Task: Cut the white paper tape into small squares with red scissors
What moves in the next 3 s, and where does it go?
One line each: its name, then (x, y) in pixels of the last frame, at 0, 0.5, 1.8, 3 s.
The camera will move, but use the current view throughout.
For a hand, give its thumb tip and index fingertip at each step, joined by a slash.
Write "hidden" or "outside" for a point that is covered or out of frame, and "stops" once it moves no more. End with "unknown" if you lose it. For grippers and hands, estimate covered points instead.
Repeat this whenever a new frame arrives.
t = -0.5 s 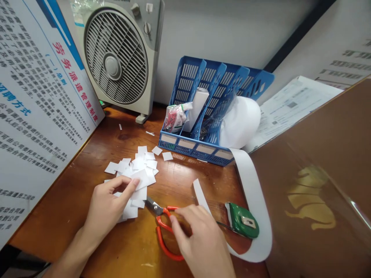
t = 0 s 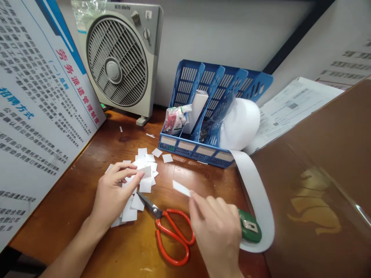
red-handled scissors: (165, 222) (165, 222) (165, 222) (167, 232)
long white paper tape: (264, 220) (257, 221) (247, 229) (245, 233)
white paper square: (144, 173) (175, 204) (180, 218) (164, 211)
left hand: (143, 174)/(144, 177) (173, 197)/(166, 205) (182, 221)/(181, 213) (169, 206)/(172, 208)
right hand: (195, 196)/(191, 196) (193, 213)/(192, 203) (185, 225)/(192, 219) (182, 251)/(177, 231)

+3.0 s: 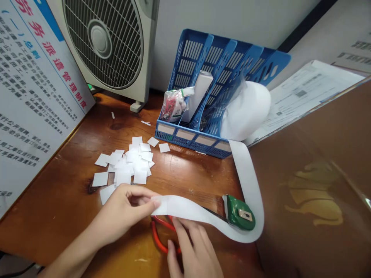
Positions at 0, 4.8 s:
long white paper tape: (252, 234) (263, 227)
white paper square: (159, 205) (134, 175)
left hand: (164, 201)/(168, 201) (136, 174)/(133, 183)
right hand: (177, 242)/(172, 222) (169, 244)/(165, 227)

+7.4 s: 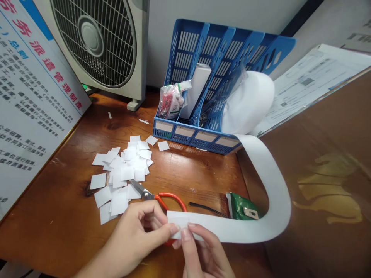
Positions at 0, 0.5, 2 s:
red-handled scissors: (158, 201) (158, 201) (155, 221)
long white paper tape: (272, 225) (268, 225) (244, 198)
white paper square: (178, 225) (178, 225) (155, 195)
left hand: (181, 230)/(165, 230) (181, 229)/(174, 228) (158, 194)/(160, 190)

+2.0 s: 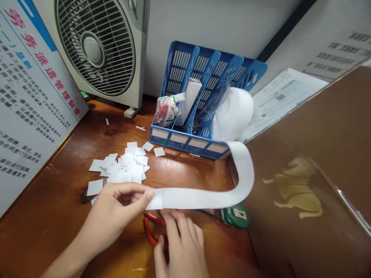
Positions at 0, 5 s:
long white paper tape: (232, 198) (210, 198)
white paper square: (154, 198) (163, 215)
left hand: (157, 198)/(159, 194) (161, 209)/(164, 214)

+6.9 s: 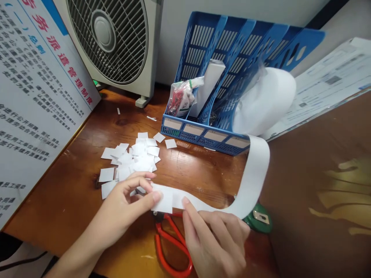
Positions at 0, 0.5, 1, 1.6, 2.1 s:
long white paper tape: (241, 206) (229, 210) (234, 217) stops
white paper square: (163, 200) (180, 220) (179, 214) (181, 209) (178, 210)
left hand: (159, 190)/(150, 201) (180, 208)/(168, 212) (178, 205)/(167, 211) (183, 207)/(180, 210) (182, 211)/(184, 207)

